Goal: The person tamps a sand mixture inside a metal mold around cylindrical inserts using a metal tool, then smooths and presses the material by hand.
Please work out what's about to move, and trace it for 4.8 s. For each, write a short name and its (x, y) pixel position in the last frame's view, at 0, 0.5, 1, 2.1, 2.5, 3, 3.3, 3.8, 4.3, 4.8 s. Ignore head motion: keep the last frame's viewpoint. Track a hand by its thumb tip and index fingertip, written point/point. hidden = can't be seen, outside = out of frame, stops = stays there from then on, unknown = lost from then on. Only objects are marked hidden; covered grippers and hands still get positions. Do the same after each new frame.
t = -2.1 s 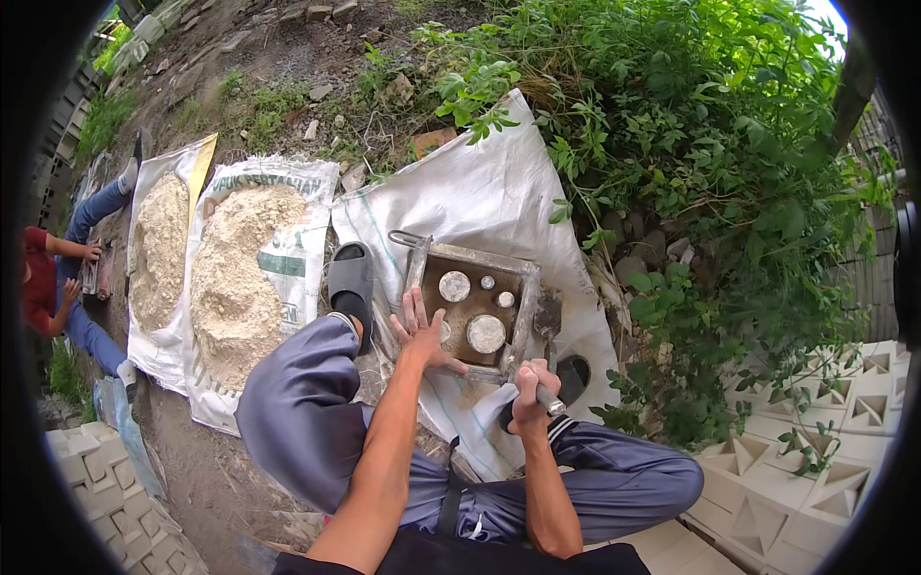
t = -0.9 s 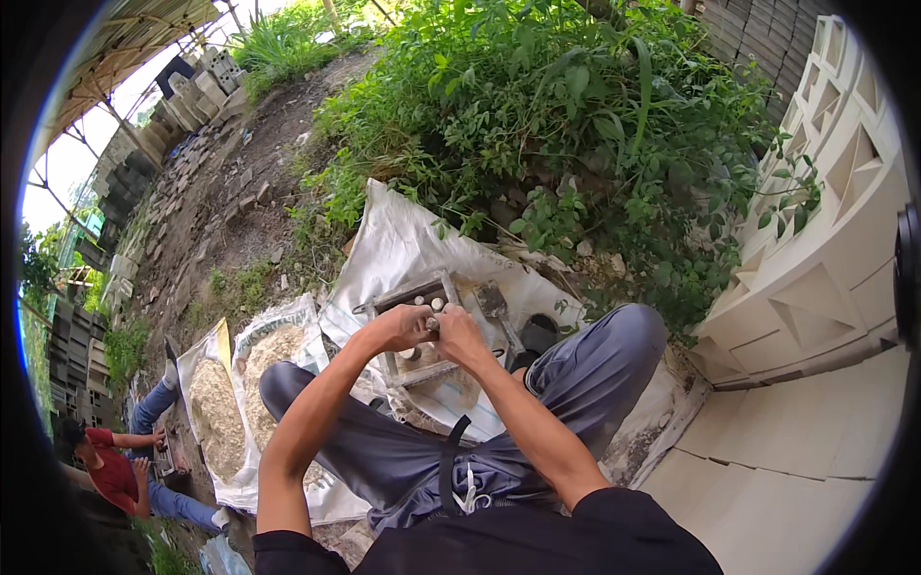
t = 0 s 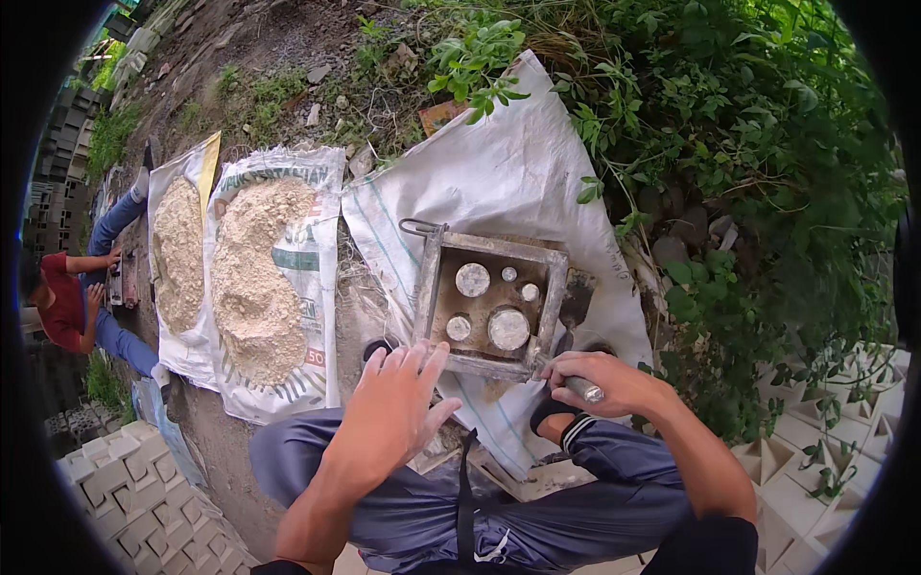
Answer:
metal tamping tool with flat head: (574, 384) (567, 365) (544, 357) (533, 364) (536, 375) (554, 339) (549, 337) (551, 328) (532, 309) (555, 347)
left hand: (449, 399)/(433, 344) (492, 411)/(491, 366) (545, 403)/(556, 379) (532, 385)/(515, 360) (530, 391)/(531, 369) (542, 371)/(547, 346) (533, 366)/(536, 341) (543, 368)/(544, 342) (462, 334)/(468, 292) (456, 327)/(427, 265)
right hand: (558, 396)/(559, 385) (547, 381)/(548, 370) (522, 360)/(524, 336) (525, 355)/(519, 337) (526, 372)/(528, 357) (524, 323)/(526, 322) (519, 320)/(520, 323) (522, 317)/(524, 331) (515, 306)/(518, 326) (528, 332)/(529, 351)

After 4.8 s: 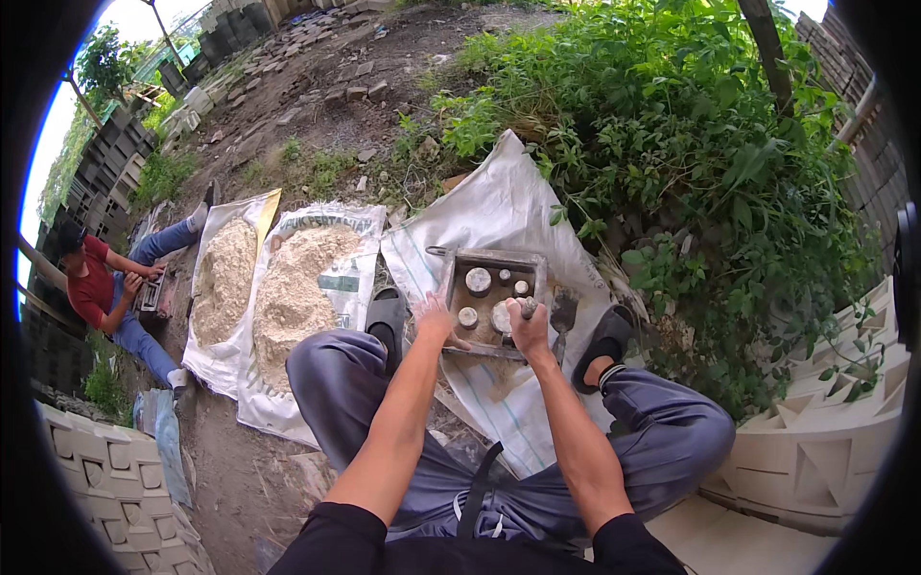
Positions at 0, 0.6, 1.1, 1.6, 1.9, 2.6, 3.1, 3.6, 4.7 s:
metal tamping tool with flat head: (525, 310) (510, 331) (511, 324) (488, 336) (495, 328) (496, 327) (509, 336) (522, 334) (483, 321)
left hand: (452, 342)/(426, 288) (462, 353)/(415, 299) stops
right hand: (502, 299)/(505, 318) (499, 312)/(503, 332) (498, 306)/(503, 331) (479, 315)/(485, 332) (488, 310)/(491, 330) (482, 320)/(486, 332) (502, 320)/(503, 333) (499, 323)/(506, 336) (472, 313)/(473, 329)

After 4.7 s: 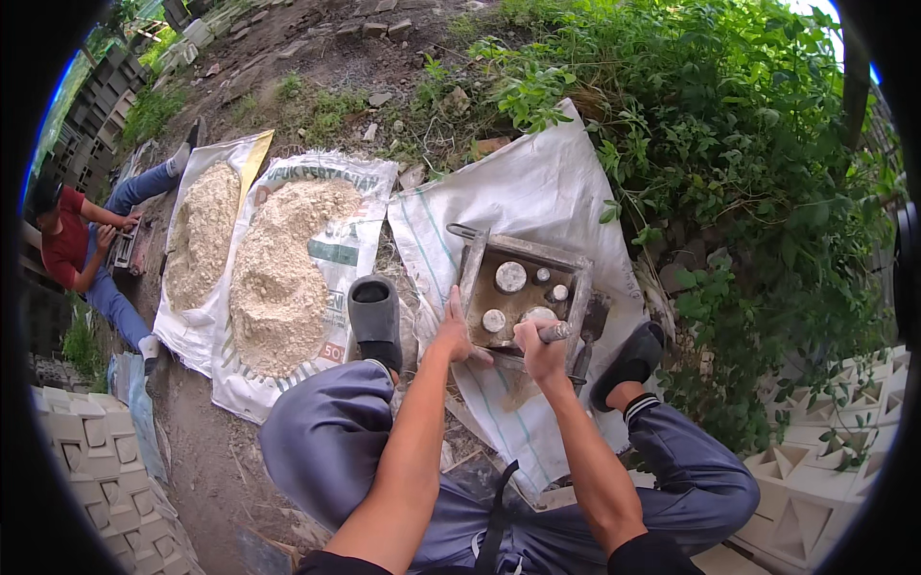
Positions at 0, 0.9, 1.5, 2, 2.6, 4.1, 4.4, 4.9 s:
metal tamping tool with flat head: (541, 335) (524, 336) (522, 343) (526, 334) (545, 351) (623, 348) (595, 356) (602, 347)
left hand: (491, 360)/(449, 286) (493, 363)/(450, 286) (480, 350)/(451, 285) (486, 358)/(450, 287) (463, 338)/(451, 285) (466, 274)/(441, 274) stops
right hand: (530, 324)/(527, 342) (514, 322)/(510, 333) (514, 324)/(504, 339) (511, 315)/(506, 328) (533, 331)/(528, 348) (628, 313)/(626, 321) (594, 329)/(594, 337) (587, 298)/(591, 294)

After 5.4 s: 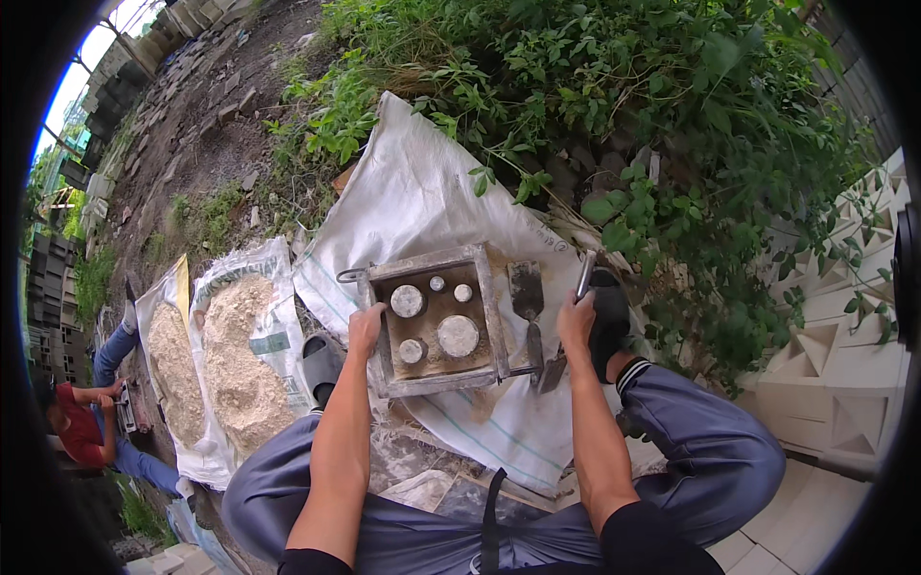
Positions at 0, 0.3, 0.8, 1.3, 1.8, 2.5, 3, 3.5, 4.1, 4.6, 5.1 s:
metal tamping tool with flat head: (571, 316) (603, 270) (564, 267) (550, 269) (546, 268) (560, 262) (558, 236) (450, 243) (460, 282) (478, 309) (483, 324)
left hand: (383, 309)/(381, 313) (379, 307)/(382, 316) (369, 316)/(376, 322) (370, 320)/(376, 324) (367, 323)/(373, 326) (367, 328)/(372, 331) (385, 334)/(355, 331) (399, 345)/(361, 331) (398, 348)/(362, 332) (400, 346)/(360, 330) (387, 348)/(360, 331)
right hand: (566, 292)/(576, 296) (637, 234)/(620, 243) (588, 242)/(590, 246) (583, 247)/(579, 248) (583, 246)/(575, 247) (602, 248)/(593, 249) (582, 185)/(590, 227) (440, 221)/(450, 244) (445, 261)/(459, 279) (464, 292)/(476, 312) (476, 306)/(485, 329)

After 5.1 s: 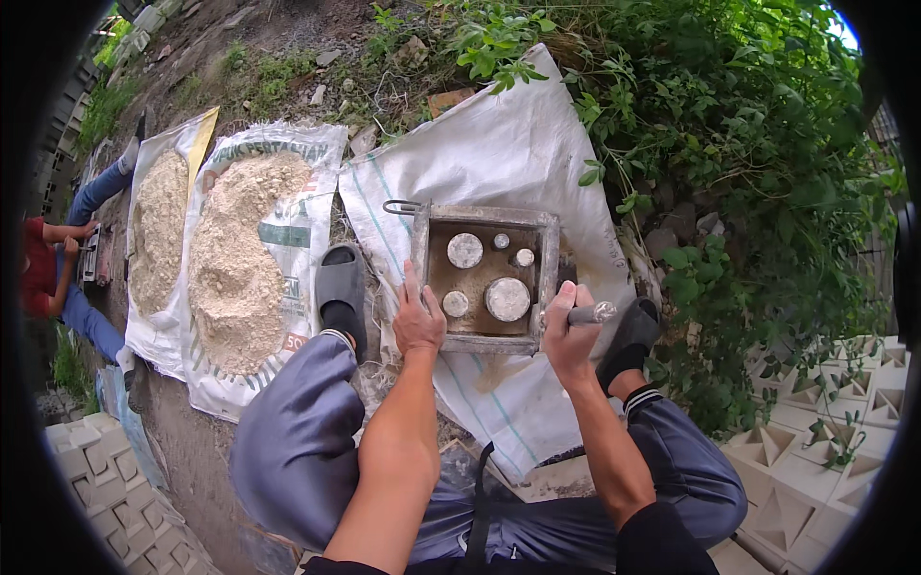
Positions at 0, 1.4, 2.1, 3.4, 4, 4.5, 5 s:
metal tamping tool with flat head: (573, 315) (575, 228) (565, 226) (515, 214) (463, 212) (472, 226) (511, 219)
left hand: (429, 290)/(407, 261) (427, 290)/(412, 293) stops
right hand: (564, 293)/(559, 316) (565, 207)/(566, 230) (563, 200)/(570, 237) (498, 205)/(516, 227) (445, 212)/(467, 226) (446, 217)/(467, 230) (497, 198)/(509, 223)

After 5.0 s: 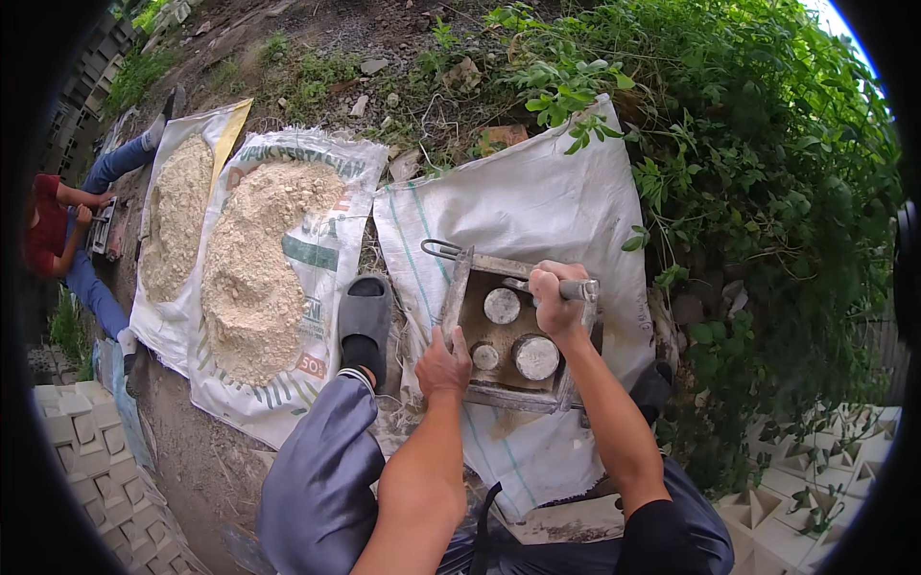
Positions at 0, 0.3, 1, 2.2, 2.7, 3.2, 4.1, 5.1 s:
metal tamping tool with flat head: (554, 287) (568, 281) (606, 314) (551, 295) (509, 291) (591, 306) (552, 346) (525, 380)
right hand: (543, 265)/(551, 290) (557, 266)/(565, 287) (586, 292)/(590, 307) (538, 290)/(551, 306) (489, 287)/(511, 300) (591, 285)/(594, 316) (528, 332)/(532, 351) (509, 372)/(523, 382)

